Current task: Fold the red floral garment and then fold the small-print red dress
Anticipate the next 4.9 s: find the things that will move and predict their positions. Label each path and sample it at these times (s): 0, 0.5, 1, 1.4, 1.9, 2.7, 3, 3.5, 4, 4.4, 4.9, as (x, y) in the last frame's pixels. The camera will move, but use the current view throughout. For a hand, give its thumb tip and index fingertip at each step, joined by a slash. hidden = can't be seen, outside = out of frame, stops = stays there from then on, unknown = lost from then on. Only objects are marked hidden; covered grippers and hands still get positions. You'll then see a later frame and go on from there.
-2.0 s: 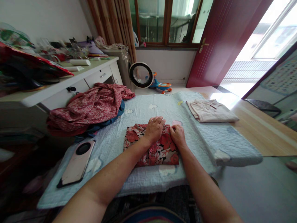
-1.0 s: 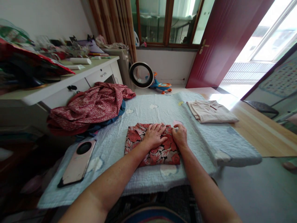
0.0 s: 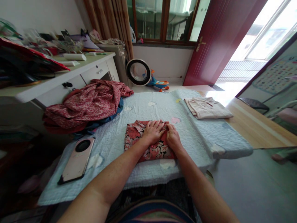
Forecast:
left hand: (164, 131)/(164, 124) (163, 129)/(163, 121) (147, 138)/(144, 128) (148, 138)/(144, 129) (148, 151)/(148, 141) (147, 142)/(144, 131) (148, 143)/(144, 132) (147, 143)/(144, 132) (147, 143)/(144, 132) (141, 136)/(139, 127) (136, 135)/(133, 126)
right hand: (168, 130)/(163, 124) (167, 131)/(163, 125) (157, 135)/(156, 128) (156, 136)/(157, 129) (156, 136)/(157, 128) (156, 136)/(157, 128) (156, 136)/(157, 129) (156, 136)/(157, 128) (156, 136)/(157, 128) (161, 132)/(159, 127) (165, 129)/(164, 124)

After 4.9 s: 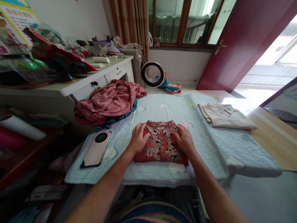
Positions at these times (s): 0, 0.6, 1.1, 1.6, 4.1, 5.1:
red floral shirt: (161, 142) (161, 142) (161, 141) (161, 141) (229, 116) (227, 116)
left hand: (147, 134)/(146, 126) (147, 137)/(145, 133) (147, 135)/(145, 132) (148, 133)/(151, 133) (219, 107)/(216, 104) (231, 124)/(227, 116)
right hand: (176, 133)/(175, 127) (180, 138)/(183, 140) (178, 136)/(179, 138) (176, 137)/(176, 137) (245, 112)/(244, 109) (223, 110)/(223, 108)

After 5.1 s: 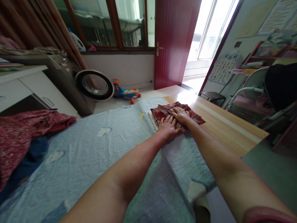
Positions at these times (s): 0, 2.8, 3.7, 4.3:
left hand: (182, 128)/(177, 118) (164, 114)/(162, 109) (177, 121)/(171, 111) (168, 119)/(164, 112)
right hand: (172, 112)/(173, 108) (186, 111)/(185, 108) unknown

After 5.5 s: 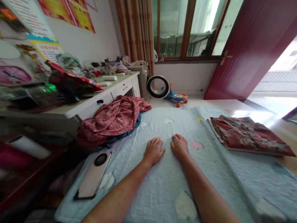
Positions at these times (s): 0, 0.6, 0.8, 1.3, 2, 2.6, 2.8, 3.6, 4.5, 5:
small-print red dress: (116, 118) (116, 118) (115, 117) (131, 123) (145, 126) (163, 131) (165, 135) (160, 134) stops
plain rust-red garment: (90, 142) (90, 142) (90, 142) (90, 142) (90, 142) (90, 142) (90, 142) (90, 142) (110, 120) (111, 115)
left hand: (164, 149)/(164, 141) (133, 135)/(126, 129) (132, 136)/(124, 128) (160, 148)/(162, 135) (161, 150)/(161, 136) (154, 143)/(157, 140) (160, 145)/(162, 143) (158, 139)/(158, 137) (146, 117)/(147, 114) (125, 100)/(116, 96)
right hand: (172, 141)/(172, 137) (173, 141)/(172, 138) (173, 142)/(172, 138) (173, 142)/(172, 138) (176, 137)/(174, 136) (195, 133)/(196, 132) (187, 137)/(190, 127) (180, 135)/(180, 135) (168, 146)/(168, 133) (168, 145)/(169, 134)

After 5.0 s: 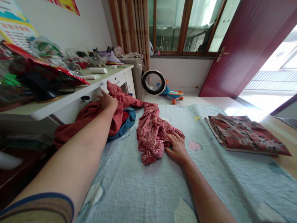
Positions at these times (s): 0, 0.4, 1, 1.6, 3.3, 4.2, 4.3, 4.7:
small-print red dress: (155, 133) (155, 133) (156, 131) (154, 132) (162, 144) (157, 145) (158, 145) (161, 135)
plain rust-red garment: (100, 113) (99, 117) (96, 122) stops
right hand: (165, 147)/(165, 134) (166, 147)/(166, 135) (176, 141)/(172, 137) (176, 145)/(171, 137) (186, 136)/(184, 134) (169, 156)/(161, 151) (170, 155)/(162, 148) (181, 137)/(180, 132)

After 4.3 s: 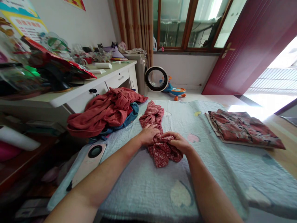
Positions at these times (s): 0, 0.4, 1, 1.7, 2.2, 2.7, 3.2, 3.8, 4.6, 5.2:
small-print red dress: (158, 135) (161, 127) (164, 125) (167, 137) (164, 137) (168, 148) (165, 149) (159, 147) (160, 145) (160, 143)
left hand: (159, 142)/(160, 137) (163, 131)/(160, 126) (157, 122)/(153, 112) (162, 141)/(160, 143) (150, 140)/(154, 137) (158, 153)/(165, 149) (160, 138)/(162, 136) (131, 123)/(134, 118) (141, 116)/(143, 113) (152, 155)/(159, 143)
right hand: (169, 143)/(162, 137) (180, 128)/(179, 125) (176, 130)/(182, 123) (187, 127)/(192, 123) (180, 132)/(183, 127) (182, 129)/(182, 124) (181, 133)/(181, 126) (186, 127)/(187, 128) (186, 127)/(187, 124) (177, 134)/(182, 132)

